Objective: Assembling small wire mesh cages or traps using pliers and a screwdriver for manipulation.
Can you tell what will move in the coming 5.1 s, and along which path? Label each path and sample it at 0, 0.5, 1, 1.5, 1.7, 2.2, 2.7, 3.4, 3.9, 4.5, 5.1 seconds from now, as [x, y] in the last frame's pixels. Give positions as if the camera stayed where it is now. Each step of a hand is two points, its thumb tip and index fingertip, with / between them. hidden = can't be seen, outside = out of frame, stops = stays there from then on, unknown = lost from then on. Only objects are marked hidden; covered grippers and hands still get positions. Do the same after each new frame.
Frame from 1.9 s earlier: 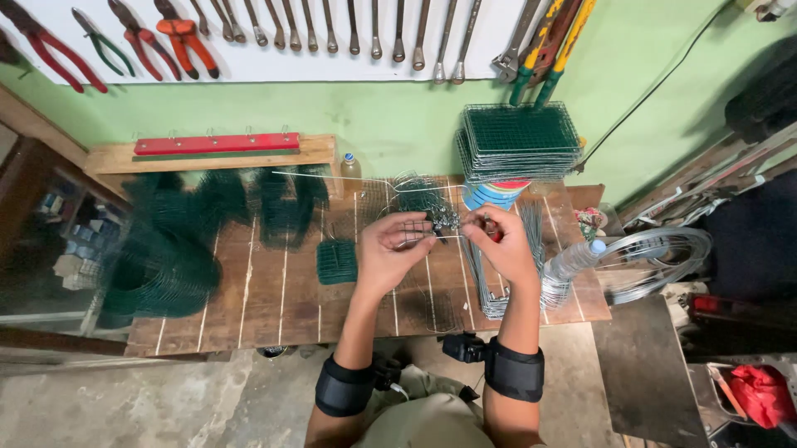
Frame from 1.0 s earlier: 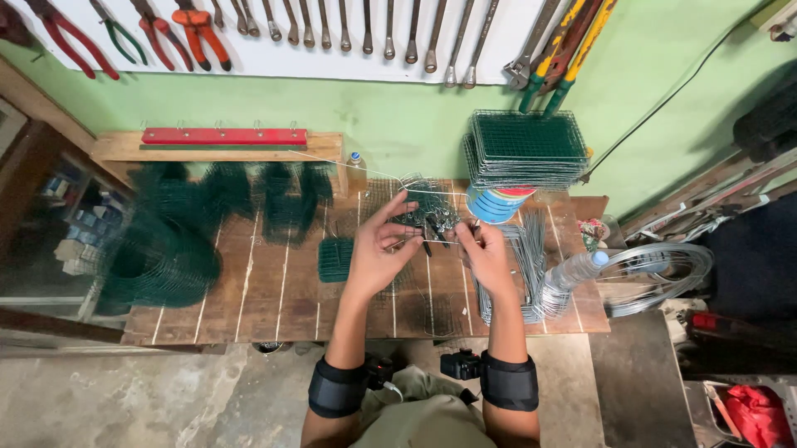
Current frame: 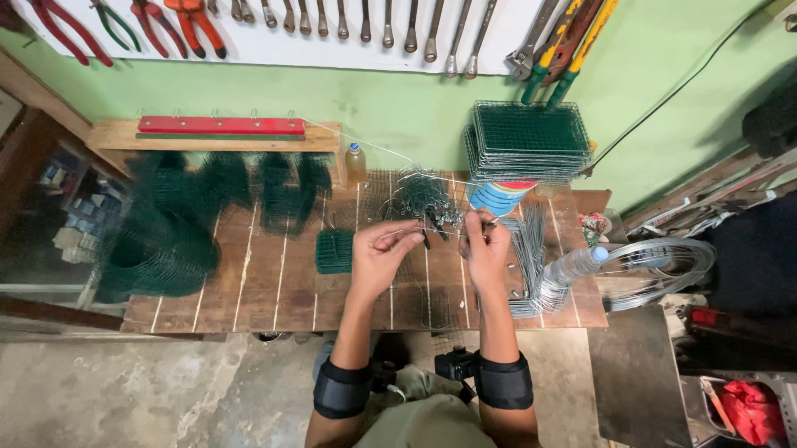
red-handled needle-nose pliers: [483, 230] [483, 234] [482, 235] [491, 235] [489, 237] [480, 240] [487, 234] [475, 244] [477, 245] [472, 247] [458, 248]
left hand: [416, 237]/[415, 222] [416, 228]/[413, 226] [416, 225]/[411, 225] [426, 233]/[423, 216] [420, 231]/[421, 218] [409, 235]/[396, 229] [429, 237]/[429, 210] [417, 227]/[410, 211] [421, 229]/[413, 221] [433, 245]/[429, 219] [422, 234]/[414, 230]
right hand: [471, 215]/[467, 230] [468, 220]/[467, 236] [467, 223]/[467, 239] [477, 220]/[477, 236] [474, 221]/[471, 233] [464, 228]/[465, 243] [481, 218]/[474, 234] [462, 228]/[458, 243] [461, 228]/[459, 242] [465, 227]/[458, 240] [445, 232]/[452, 248]

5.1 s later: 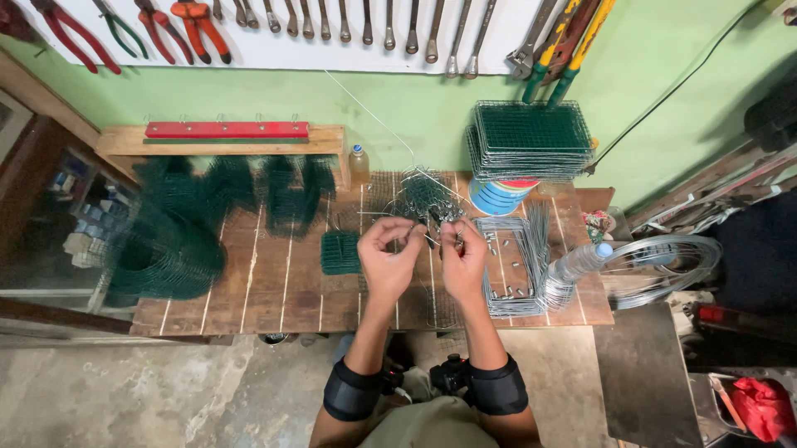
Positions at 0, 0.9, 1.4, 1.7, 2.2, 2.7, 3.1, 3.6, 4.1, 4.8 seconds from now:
small mesh panel threaded with bent wire: [411, 224] [414, 222] [410, 218] [414, 220] [416, 215] [413, 215] [412, 216] [413, 213] [414, 224] [422, 236]
red-handled needle-nose pliers: [457, 243] [463, 246] [452, 248] [453, 248] [457, 246] [453, 244] [453, 244] [457, 242] [483, 241] [487, 239]
left hand: [421, 229]/[413, 226] [434, 244]/[430, 218] [423, 244]/[415, 213] [423, 239]/[418, 222] [428, 236]/[426, 228] [421, 231]/[420, 216] [424, 230]/[419, 207] [420, 224]/[410, 195] [425, 235]/[417, 196] [433, 260]/[434, 211]
right hand: [444, 227]/[450, 243] [455, 225]/[445, 231] [443, 227]/[433, 234] [440, 230]/[431, 237] [439, 233]/[431, 236] [434, 233]/[427, 234] [436, 230]/[427, 234] [440, 229]/[436, 231] [475, 219]/[470, 222] [482, 213]/[471, 213]

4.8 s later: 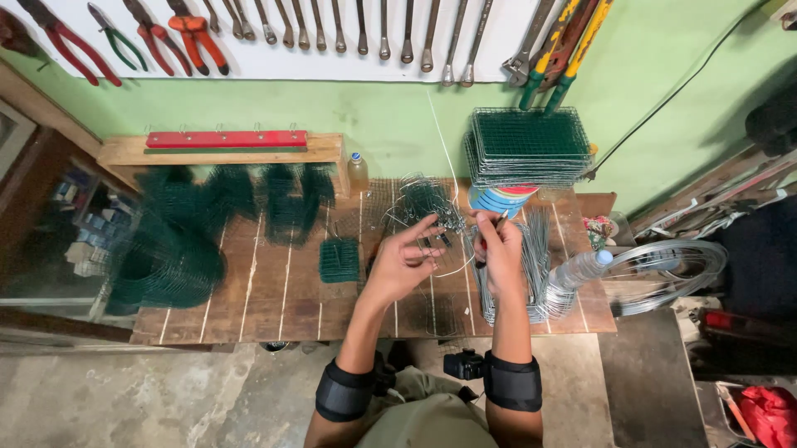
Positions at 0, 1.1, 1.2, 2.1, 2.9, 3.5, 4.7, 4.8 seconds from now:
small mesh panel threaded with bent wire: [421, 239] [412, 233] [412, 232] [415, 210] [414, 204] [419, 202] [411, 204] [412, 203]
red-handled needle-nose pliers: [486, 241] [478, 242] [477, 241] [462, 249] [456, 250] stops
left hand: [432, 263]/[433, 214] [405, 234]/[403, 206] [404, 237]/[406, 213] [418, 241]/[403, 203] [409, 234]/[401, 207] [405, 231]/[399, 210] [407, 232]/[402, 200] [409, 234]/[402, 199]
right hand: [481, 216]/[470, 216] [465, 228]/[459, 231] [460, 232]/[454, 232] [462, 222]/[464, 230] [461, 225]/[458, 224] [459, 227]/[455, 223] [455, 225]/[448, 221] [455, 225]/[448, 222]

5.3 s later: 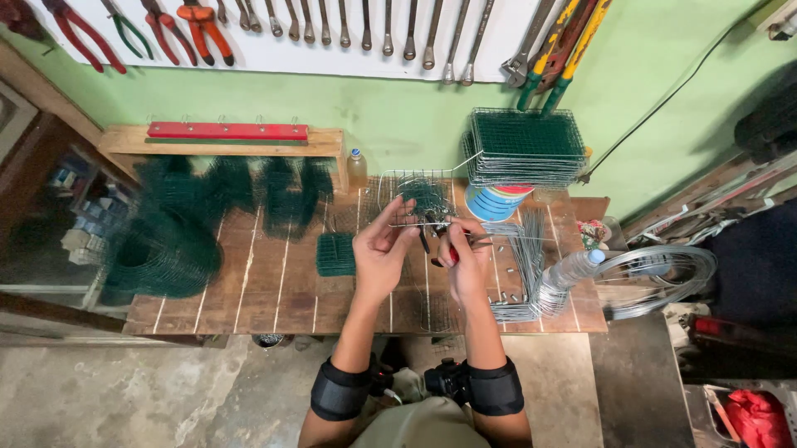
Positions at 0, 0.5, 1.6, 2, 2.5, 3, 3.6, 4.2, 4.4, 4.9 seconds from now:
small mesh panel threaded with bent wire: [413, 202] [403, 205] [400, 204] [395, 206] stops
red-handled needle-nose pliers: [451, 250] [439, 254] [429, 255] [425, 256] [428, 257] [432, 258] [439, 258] [435, 260] stops
left hand: [413, 231]/[400, 195] [403, 224]/[395, 205] [401, 231]/[402, 206] [415, 239]/[407, 204] [409, 232]/[401, 207] [412, 233]/[406, 206] [420, 237]/[414, 206] [414, 228]/[410, 211] stops
right hand: [456, 227]/[450, 221] [443, 229]/[438, 224] [445, 227]/[437, 224] [440, 228]/[436, 232] [435, 234]/[431, 235] [436, 233]/[431, 237] [440, 230]/[431, 232] [430, 234]/[425, 234] stops

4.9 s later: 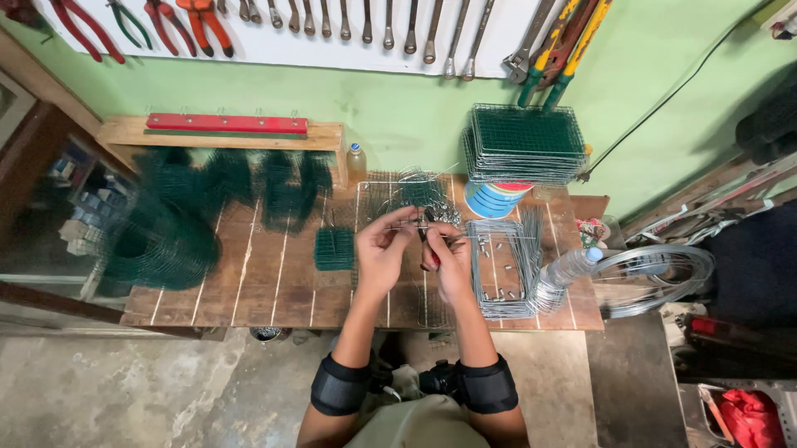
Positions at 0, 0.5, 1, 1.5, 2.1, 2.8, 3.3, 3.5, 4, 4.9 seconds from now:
small mesh panel threaded with bent wire: [392, 204] [387, 201] [371, 223] [332, 230] [315, 238] [296, 233] [285, 217] [287, 222] [291, 227] [303, 219]
red-handled needle-nose pliers: [431, 255] [424, 251] [410, 248] [426, 252] [428, 262] [431, 274] stops
orange and black screwdriver: hidden hidden hidden [366, 239] [366, 239] [366, 239] [365, 227] [361, 230] [352, 224] [359, 238]
left hand: [410, 228]/[412, 208] [404, 230]/[384, 186] [356, 224]/[366, 185] [333, 235]/[322, 205] [302, 230]/[299, 204] [280, 226]/[276, 194] [272, 220]/[266, 189] [277, 214]/[272, 190] [289, 213]/[291, 207] [308, 208]/[312, 201]
right hand: [433, 231]/[428, 231] [431, 226]/[426, 229] [420, 228]/[419, 231] [438, 227]/[435, 230] [447, 258]/[444, 259] [393, 249]/[409, 236] [380, 249]/[380, 246] [379, 250]/[383, 244] [388, 241]/[386, 230] [392, 258]/[388, 241]

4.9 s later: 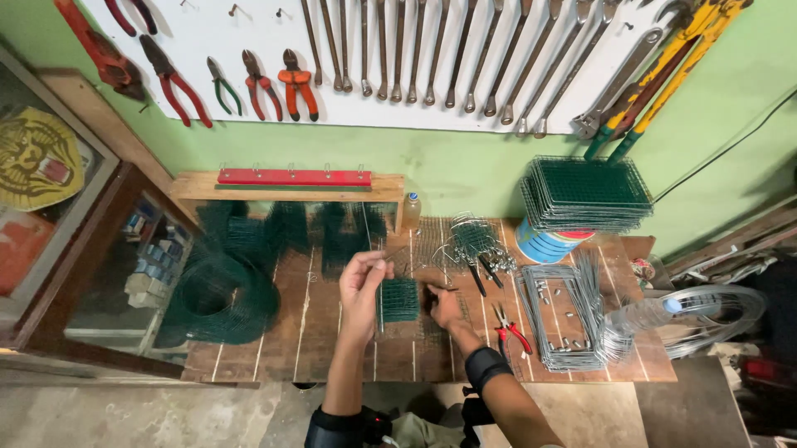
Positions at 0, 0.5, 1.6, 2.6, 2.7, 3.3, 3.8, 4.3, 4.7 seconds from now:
small mesh panel threaded with bent wire: [376, 274] [379, 267] [383, 273] [391, 291] [391, 291] [393, 293] [388, 299] [391, 300] [395, 302]
orange and black screwdriver: [431, 294] [438, 294] [466, 298] [471, 311] [469, 313] [471, 328] [462, 337] [470, 335] [483, 331]
left hand: [382, 263]/[384, 256] [382, 256]/[387, 250] [383, 263]/[386, 249] [397, 273]/[402, 253] [397, 273]/[401, 254] [401, 275]/[407, 259] [400, 280]/[406, 265] stops
right hand: [434, 301]/[428, 284] [435, 294]/[429, 280] [479, 315]/[492, 246] [492, 300]/[479, 277] [491, 302]/[477, 278] [504, 296]/[470, 273] [500, 308]/[466, 284] stops

